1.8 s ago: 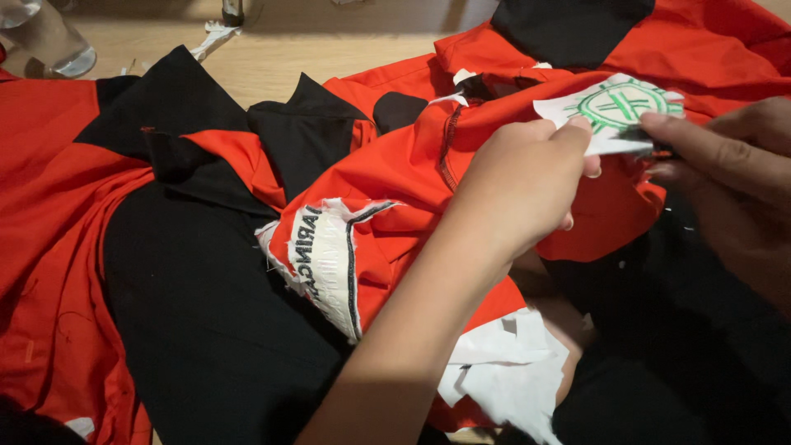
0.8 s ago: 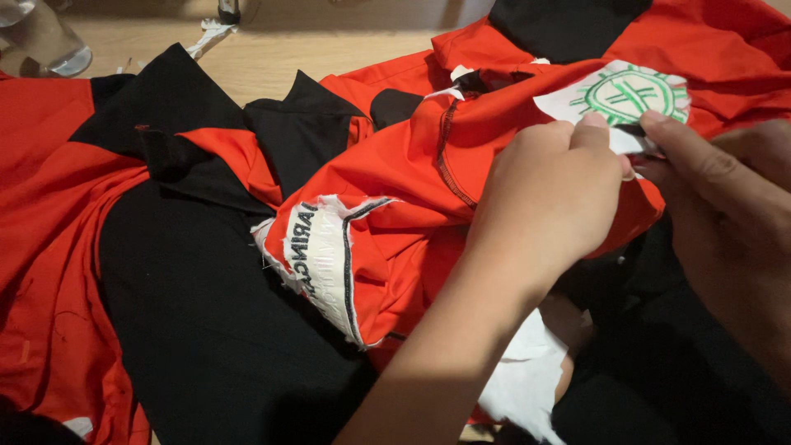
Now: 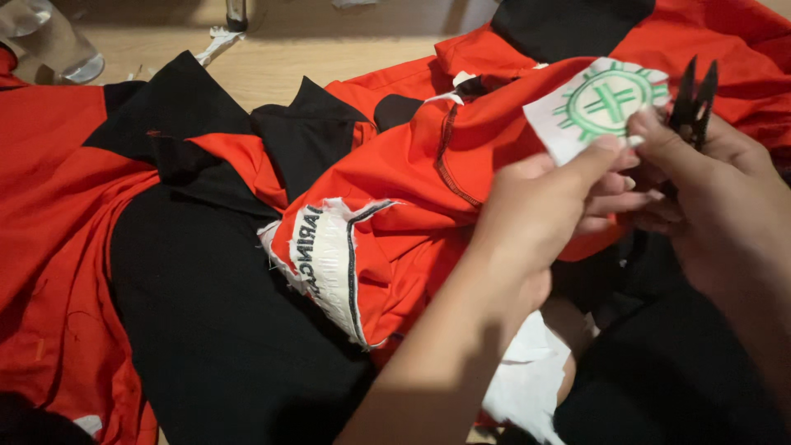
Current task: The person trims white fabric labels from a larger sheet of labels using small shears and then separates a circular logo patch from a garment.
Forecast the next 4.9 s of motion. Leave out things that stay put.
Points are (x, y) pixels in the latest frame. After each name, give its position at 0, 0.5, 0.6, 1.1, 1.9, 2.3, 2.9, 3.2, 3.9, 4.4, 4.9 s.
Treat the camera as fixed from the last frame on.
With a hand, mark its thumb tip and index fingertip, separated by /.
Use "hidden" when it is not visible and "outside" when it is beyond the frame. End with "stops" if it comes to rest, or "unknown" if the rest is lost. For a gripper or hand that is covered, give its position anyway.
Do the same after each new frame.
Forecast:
red and black shirt with green logo: (455, 176) (474, 169) (473, 176) (470, 182) (461, 182) (456, 185) (454, 186) (453, 184) (438, 173) (444, 182) (459, 189)
small black shears: (690, 117) (764, 180) (771, 144) (764, 198) (668, 223) (655, 220) (653, 227) (646, 226) (639, 244) (665, 227) (690, 251)
left hand: (616, 140)/(632, 153) (626, 188)/(614, 246) (650, 168)/(617, 232) (630, 135)/(620, 158) (629, 172)/(609, 164) (627, 178)/(602, 121) (622, 189)/(603, 126) (623, 196)/(599, 127) (577, 163)/(588, 132) (590, 186)/(589, 190) (609, 218)/(610, 231)
right hand: (638, 115)/(644, 146) (772, 110)/(725, 138) (743, 102)/(720, 130) (768, 161)/(717, 233) (663, 179)/(645, 263) (653, 179)/(621, 236) (646, 183)/(617, 242) (642, 183)/(608, 246) (649, 190)/(605, 255) (684, 178)/(675, 244) (644, 233)/(629, 262)

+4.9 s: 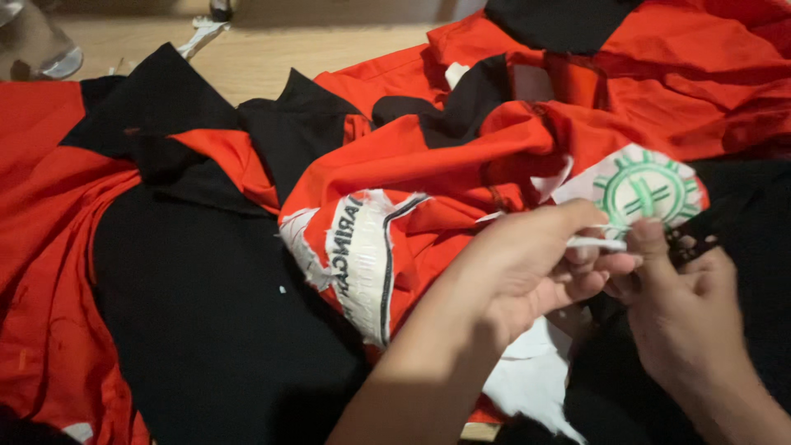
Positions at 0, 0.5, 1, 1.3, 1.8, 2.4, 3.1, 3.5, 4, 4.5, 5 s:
red and black shirt with green logo: (451, 183) (448, 177) (454, 178) (457, 176) (460, 177) (460, 177) (451, 180) (438, 172) (427, 172) (437, 168) (438, 171)
small black shears: (687, 242) (720, 231) (727, 208) (722, 214) (715, 236) (706, 207) (718, 213) (707, 194) (691, 239) (764, 150) (779, 75)
left hand: (605, 210)/(607, 223) (593, 183)/(591, 196) (637, 165)/(628, 169) (626, 165)/(627, 155) (623, 169)/(618, 190) (659, 164)/(637, 141) (619, 155)/(598, 157) (595, 147)/(576, 176) (545, 136)/(547, 93) (627, 169)/(664, 148) (607, 154)/(600, 126)
right hand: (640, 224)/(625, 254) (683, 202)/(668, 207) (691, 194)/(718, 169) (676, 221)/(710, 187) (651, 223)/(683, 192) (679, 215)/(692, 156) (728, 140)/(710, 184) (662, 193)/(685, 244) (653, 231)/(655, 268) (667, 191)/(674, 137) (714, 153)/(704, 76)

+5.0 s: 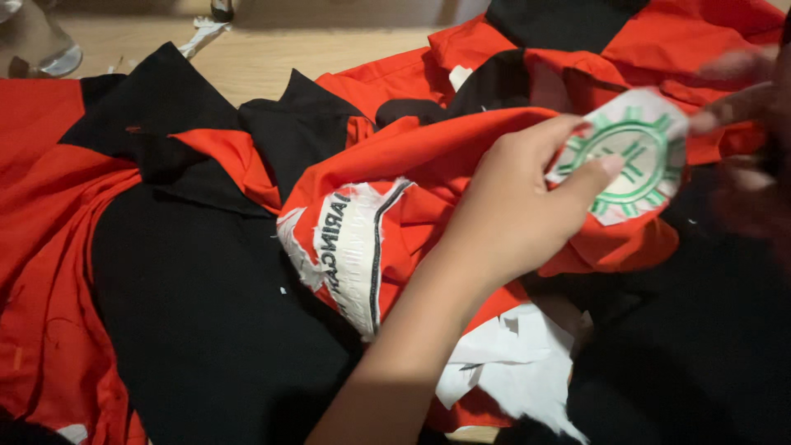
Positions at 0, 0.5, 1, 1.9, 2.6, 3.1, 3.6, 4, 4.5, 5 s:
small black shears: (782, 87) (690, 149) (705, 185) (712, 199) (714, 204) (706, 199) (708, 198) (719, 210) (699, 217) (674, 217)
left hand: (615, 160)/(608, 132) (609, 165)/(609, 154) (612, 176)/(600, 137) (612, 181)/(598, 135) (615, 189)/(603, 145) (616, 202)/(613, 170) (625, 209)/(614, 162) (618, 215)/(616, 181) (621, 224)/(618, 193) (629, 247)/(597, 263)
right hand: (717, 161)/(709, 86) (712, 158)/(653, 132) (701, 165)/(648, 168) (712, 177)/(658, 172) (709, 188)/(655, 180) (710, 191)/(653, 207) (710, 195)/(679, 223) (712, 192)/(678, 219) (700, 203)/(695, 255) (686, 215)/(693, 268)

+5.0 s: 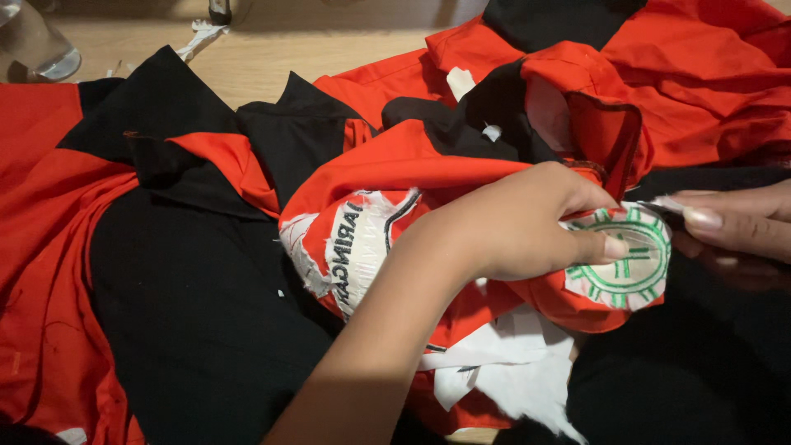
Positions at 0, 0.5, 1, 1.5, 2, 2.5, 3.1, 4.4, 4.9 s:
small black shears: (670, 216) (663, 200) (659, 193) (661, 207) (672, 219) (654, 222) (665, 224) (673, 188) (668, 180)
left hand: (623, 248)/(592, 264) (611, 264)/(555, 231) (629, 233)/(590, 250) (628, 244)/(572, 249) (631, 256)/(613, 272) (630, 262)/(591, 274) (630, 257)/(611, 266) (633, 233)/(639, 210) (624, 229)/(639, 208)
right hand: (681, 215)/(689, 267) (685, 211)/(636, 211) (685, 203)/(626, 182) (683, 215)/(626, 198) (695, 221)/(635, 209) (673, 228)/(625, 219) (684, 225)/(632, 216) (693, 195)/(643, 186) (686, 193)/(649, 171)

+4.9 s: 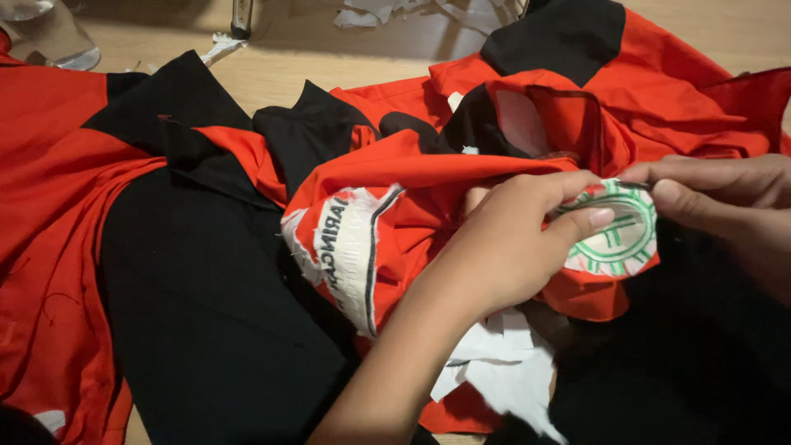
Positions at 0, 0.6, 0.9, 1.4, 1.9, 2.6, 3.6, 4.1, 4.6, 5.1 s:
red and black shirt with green logo: (442, 179) (441, 173) (453, 170) (456, 164) (451, 171) (461, 157) (456, 160) (431, 155) (527, 160) (474, 161)
small black shears: (640, 187) (659, 169) (669, 169) (674, 184) (685, 179) (712, 157) (721, 187) (692, 172) (693, 155) (695, 142)
left hand: (606, 213)/(617, 203) (610, 195)/(616, 176) (617, 178)/(620, 166) (613, 177)/(625, 168) (597, 202)/(611, 194) (599, 163)/(637, 130) (594, 124)/(596, 115) (565, 140)/(521, 72) (566, 234)/(579, 92) (446, 82)/(435, 139)
right hand: (655, 197)/(624, 179) (658, 173)/(626, 166) (683, 173)/(636, 155) (681, 180)/(629, 189) (654, 202)/(666, 181) (700, 157)/(677, 131) (661, 174)/(662, 170) (645, 164)/(643, 194) (708, 134)/(678, 111) (650, 134)/(634, 131)

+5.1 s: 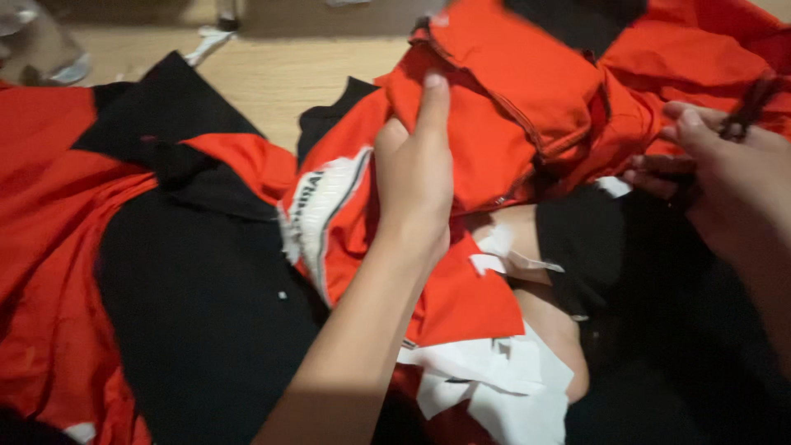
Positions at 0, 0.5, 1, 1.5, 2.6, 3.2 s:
red and black shirt with green logo: (476, 167) (495, 128) (466, 133) (507, 164) (475, 181) (470, 164)
small black shears: (742, 117) (716, 51) (640, 125) (681, 129) hidden (693, 97)
left hand: (441, 77)/(432, 142) (526, 114)/(525, 94) (557, 173)/(591, 45) (521, 96)/(513, 126) (380, 17)/(381, 94) (552, 221)/(535, 204)
right hand: (686, 110)/(667, 107) (575, 56)/(577, 42) (558, 149)/(574, 146) (676, 19)/(586, 70) (670, 71)/(678, 74) (620, 99)/(631, 109)

